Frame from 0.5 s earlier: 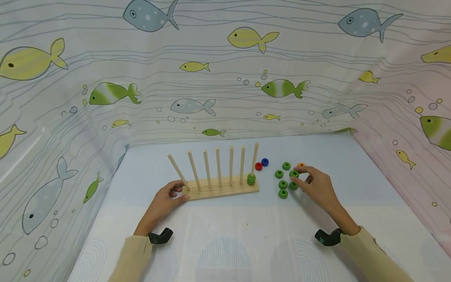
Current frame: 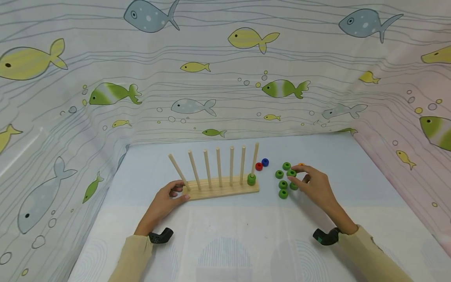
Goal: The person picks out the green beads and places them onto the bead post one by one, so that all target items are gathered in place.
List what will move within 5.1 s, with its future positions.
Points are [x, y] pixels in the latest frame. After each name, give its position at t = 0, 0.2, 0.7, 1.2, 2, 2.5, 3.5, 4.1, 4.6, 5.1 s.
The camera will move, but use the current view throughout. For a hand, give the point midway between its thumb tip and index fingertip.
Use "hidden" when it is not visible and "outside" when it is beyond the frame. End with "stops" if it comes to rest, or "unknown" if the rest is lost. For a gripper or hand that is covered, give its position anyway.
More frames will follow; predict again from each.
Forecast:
green wooden bead: [292, 174] [291, 174] [287, 174] [284, 173] [277, 169] [271, 164] [265, 155] [264, 149] [265, 140] [261, 141]
right hand: [287, 175] [286, 176] [283, 175] [279, 173] [272, 170] [266, 165] [260, 156] [259, 149] [259, 141] [257, 141]

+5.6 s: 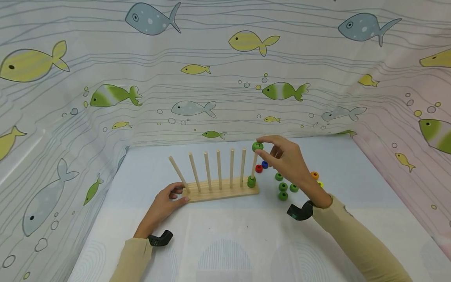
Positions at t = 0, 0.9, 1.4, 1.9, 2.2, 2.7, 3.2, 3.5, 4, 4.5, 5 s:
green wooden bead: [258, 146] [253, 176] stops
right hand: [254, 147] [263, 164] [270, 174] [275, 182] [276, 186] [280, 194] stops

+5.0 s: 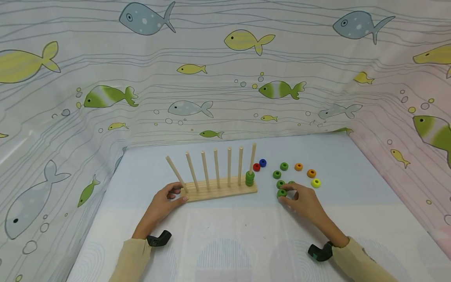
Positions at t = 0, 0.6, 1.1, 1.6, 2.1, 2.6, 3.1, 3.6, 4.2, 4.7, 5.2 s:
green wooden bead: [281, 193] [282, 189] [282, 185] [280, 182] [278, 179] [277, 176] [276, 174] [274, 173] [269, 171] [266, 168] [266, 167]
right hand: [277, 195] [278, 191] [277, 188] [276, 185] [274, 181] [273, 178] [271, 176] [269, 174] [265, 172] [263, 171] [262, 169]

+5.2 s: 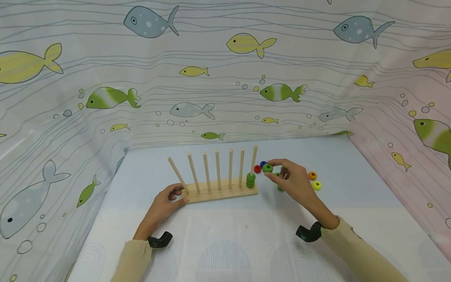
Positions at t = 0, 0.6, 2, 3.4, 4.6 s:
green wooden bead: [268, 168] [265, 164] [263, 150] [258, 145] [252, 173]
right hand: [263, 170] [261, 166] [259, 152] [253, 146] [269, 165]

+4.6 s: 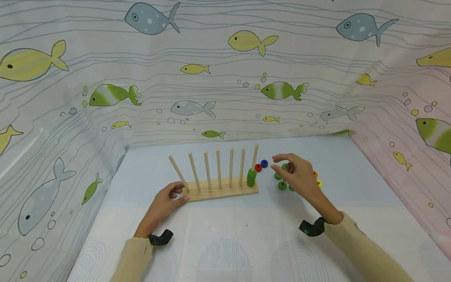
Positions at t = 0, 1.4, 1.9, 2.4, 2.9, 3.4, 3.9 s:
right hand: [269, 164] [284, 180] [286, 183] [286, 185] [288, 185] stops

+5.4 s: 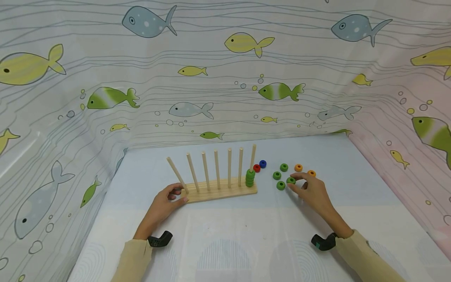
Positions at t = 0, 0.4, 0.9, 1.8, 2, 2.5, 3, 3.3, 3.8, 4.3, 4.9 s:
green wooden bead: [291, 182] [289, 181] [287, 180] [282, 176] [280, 175] [277, 173] [274, 172] [271, 170] [270, 167] [269, 162] [268, 156]
right hand: [287, 182] [285, 183] [283, 181] [278, 177] [277, 176] [273, 174] [269, 173] [266, 171] [265, 168] [265, 163] [263, 156]

